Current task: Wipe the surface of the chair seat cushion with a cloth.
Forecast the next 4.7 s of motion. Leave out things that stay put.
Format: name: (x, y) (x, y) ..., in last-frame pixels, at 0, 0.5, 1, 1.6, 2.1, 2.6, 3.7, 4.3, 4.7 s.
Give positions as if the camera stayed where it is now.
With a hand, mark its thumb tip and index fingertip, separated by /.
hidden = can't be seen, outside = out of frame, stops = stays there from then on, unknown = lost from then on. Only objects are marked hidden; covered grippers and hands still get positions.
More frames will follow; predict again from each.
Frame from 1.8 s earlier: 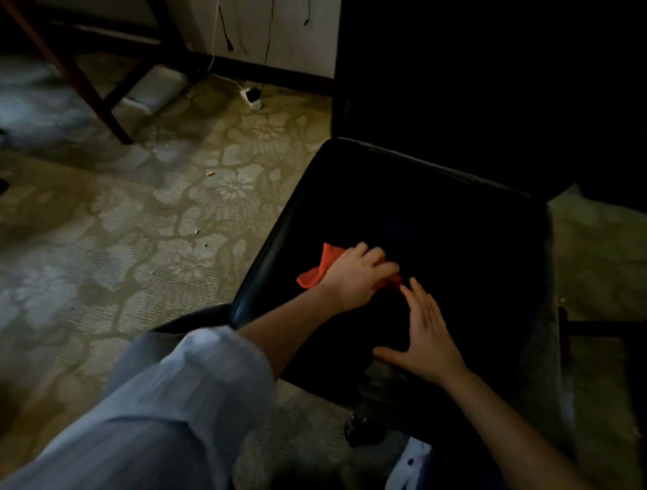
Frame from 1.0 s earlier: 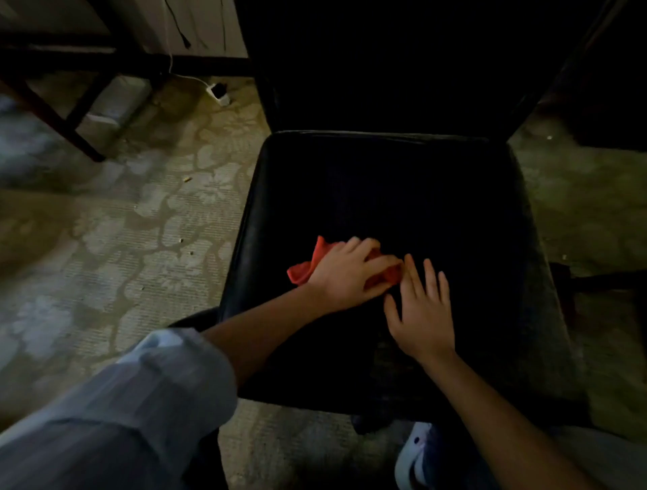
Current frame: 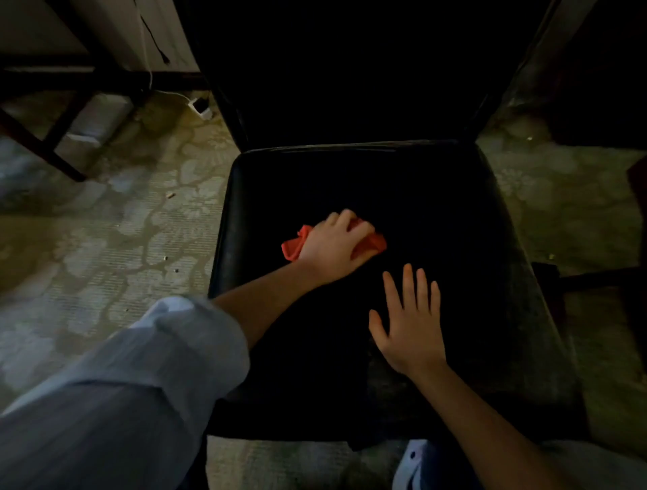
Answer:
red cloth: (332, 240) (290, 247) (319, 196) (272, 208) (313, 163) (262, 197) (221, 174) (222, 171) (277, 171)
black leather swivel chair: (368, 224) (368, 226) (365, 215) (365, 213) (365, 210) (361, 216) (352, 203) (356, 203) (359, 203)
left hand: (374, 248)/(370, 222) (321, 245)/(312, 234) (352, 191)/(350, 173) (305, 201)/(298, 188) (340, 151)/(336, 138) (290, 182)/(280, 168) (227, 163)/(219, 160) (240, 159)/(232, 151) (302, 155)/(296, 140)
right hand: (373, 310)/(390, 280) (375, 312)/(392, 282) (344, 240)/(372, 204) (345, 242)/(372, 214) (344, 239)/(372, 210) (348, 245)/(372, 221) (329, 218)/(332, 188) (331, 222)/(337, 199) (333, 224)/(342, 204)

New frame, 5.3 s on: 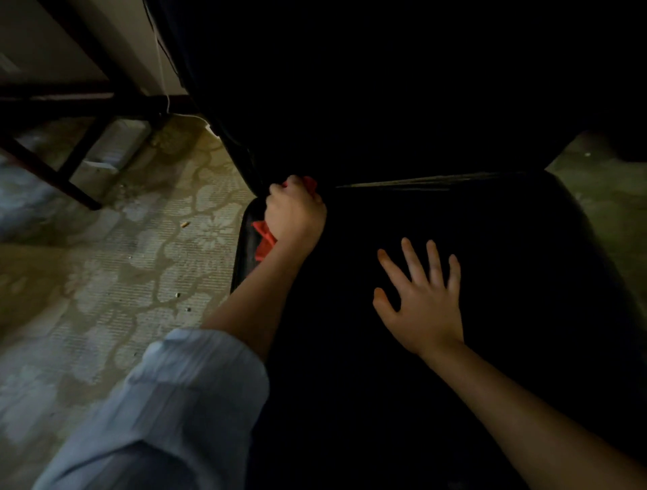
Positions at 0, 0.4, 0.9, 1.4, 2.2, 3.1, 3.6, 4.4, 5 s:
red cloth: (283, 216) (304, 208) (346, 210) (294, 205) (304, 205) (393, 195) (369, 201) (407, 195) (415, 210)
black leather swivel chair: (410, 261) (414, 259) (419, 258) (418, 261) (418, 258) (425, 256) (435, 253) (424, 255) (426, 253)
left hand: (310, 193)/(294, 182) (335, 191)/(331, 173) (378, 187)/(364, 175) (324, 191)/(312, 177) (336, 192)/(326, 175) (423, 186)/(415, 170) (402, 182)/(387, 164) (446, 182)/(436, 163) (456, 186)/(435, 174)
right hand: (376, 289)/(383, 255) (377, 287)/(387, 255) (376, 289)/(386, 257) (377, 286)/(387, 254) (377, 286)/(389, 255) (469, 255)/(467, 230) (505, 272)/(498, 226) (482, 270)/(486, 237) (487, 277)/(495, 247)

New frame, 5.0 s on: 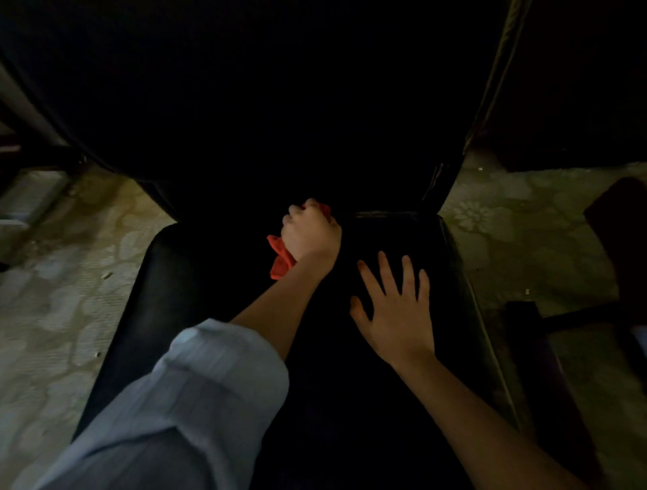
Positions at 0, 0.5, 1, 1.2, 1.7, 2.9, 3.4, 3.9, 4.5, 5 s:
red cloth: (295, 242) (282, 237) (367, 252) (353, 248) (369, 286) (415, 310) (426, 332) (458, 347) (283, 317) (369, 338)
black leather swivel chair: (303, 283) (312, 281) (320, 287) (332, 288) (338, 304) (368, 322) (370, 327) (367, 328) (363, 336) (347, 337)
left hand: (325, 217)/(310, 208) (311, 221)/(301, 204) (404, 237)/(401, 224) (386, 237)/(385, 222) (436, 271)/(435, 247) (466, 299)/(462, 282) (500, 326)/(500, 302) (518, 353)/(529, 328) (323, 301)/(317, 278) (416, 344)/(416, 320)
right hand: (355, 298)/(366, 269) (360, 303)/(374, 273) (364, 316)/(387, 289) (369, 332)/(393, 308) (364, 359)/(389, 332) (456, 430)/(448, 341) (469, 431)/(467, 375) (466, 446)/(469, 381) (420, 411)/(446, 339) (413, 411)/(445, 344)

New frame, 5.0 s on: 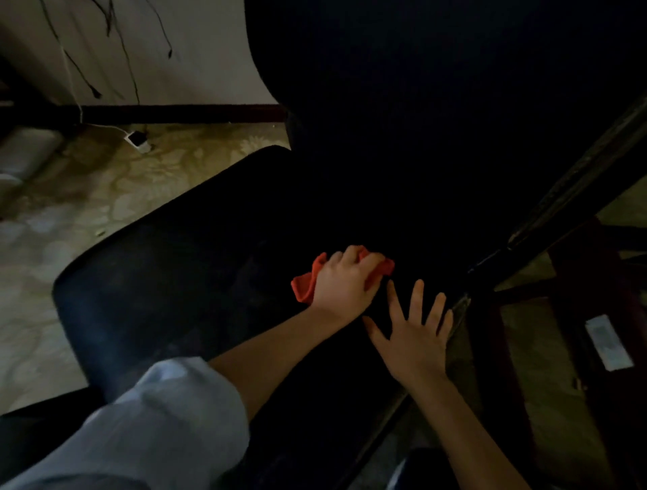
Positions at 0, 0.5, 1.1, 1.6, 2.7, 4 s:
red cloth: (338, 273) (236, 244) (258, 314) (226, 272) (166, 366) (83, 337)
black leather swivel chair: (319, 265) (315, 269) (306, 273) (308, 271) (290, 293) (281, 288)
left hand: (374, 277)/(377, 260) (264, 222)/(254, 205) (295, 324)/(306, 299) (259, 256)/(255, 235) (204, 363)/(218, 336) (90, 344)/(85, 329)
right hand: (364, 315)/(396, 276) (363, 318)/(392, 277) (345, 305)/(370, 271) (309, 319)/(336, 279) (216, 416)/(265, 328) (200, 426)/(258, 327)

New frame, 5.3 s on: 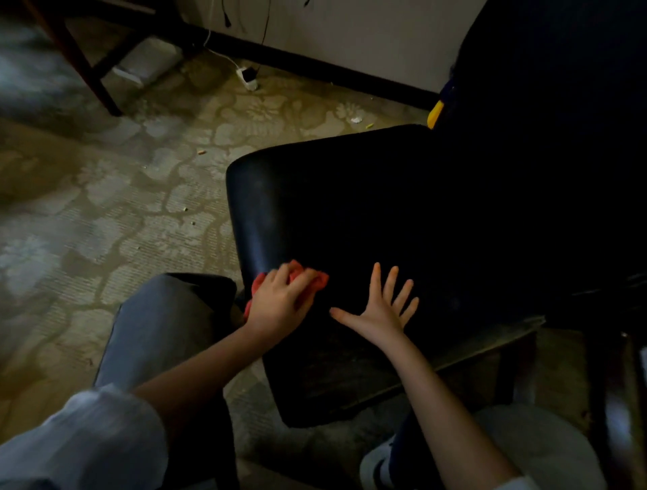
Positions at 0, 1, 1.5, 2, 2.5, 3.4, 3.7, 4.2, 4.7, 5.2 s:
red cloth: (287, 285) (364, 295) (436, 247) (430, 282) (464, 242) (503, 249) (455, 255) (456, 275) (375, 298) (399, 343)
black leather swivel chair: (425, 240) (444, 250) (441, 238) (441, 236) (448, 230) (458, 226) (452, 226) (438, 238) (427, 244) (429, 245)
left hand: (313, 291)/(314, 269) (392, 318)/(405, 304) (466, 265)/(474, 252) (456, 311)/(471, 301) (495, 254)/(501, 242) (535, 263)/(547, 252) (477, 269)/(486, 260) (487, 294)/(494, 281) (401, 315)/(410, 303) (423, 372)/(442, 359)
right hand: (328, 309)/(378, 259) (406, 347)/(468, 295) (437, 330)/(487, 298) (429, 335)/(494, 304) (441, 329)/(510, 302) (448, 326)/(523, 303) (450, 325)/(518, 296) (447, 364)/(504, 309) (436, 370)/(491, 319) (432, 369)/(492, 320)

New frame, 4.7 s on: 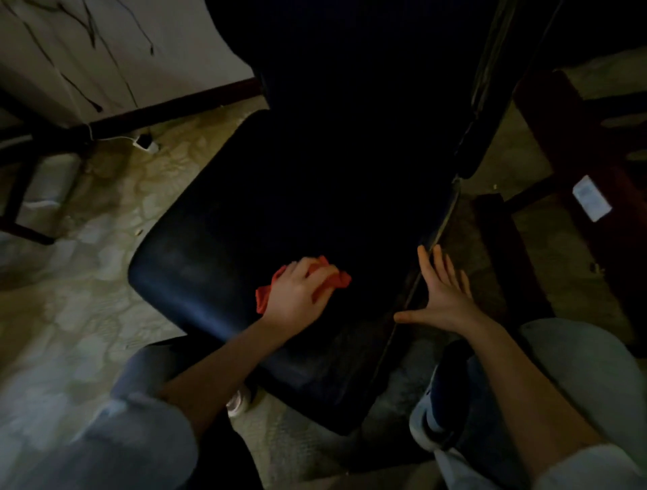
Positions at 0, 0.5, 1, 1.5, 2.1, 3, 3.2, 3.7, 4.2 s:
red cloth: (301, 283) (341, 311) (285, 309) (265, 348) (238, 341) (109, 337) (130, 338) (124, 337) (149, 334)
black leather swivel chair: (326, 208) (328, 208) (326, 216) (325, 217) (341, 204) (292, 235) (294, 233) (292, 232) (293, 237)
left hand: (332, 285)/(337, 269) (373, 326)/(385, 304) (318, 297)/(319, 281) (292, 348)/(292, 326) (263, 329)/(261, 309) (112, 333)/(110, 331) (132, 338)/(127, 330) (131, 334)/(127, 326) (150, 335)/(148, 324)
right hand: (391, 316)/(419, 241) (388, 316)/(421, 242) (383, 321)/(399, 257) (376, 325)/(378, 270) (322, 352)/(340, 310) (213, 322)/(215, 277) (215, 324)/(211, 277) (212, 319)/(209, 273) (212, 317)/(209, 272)

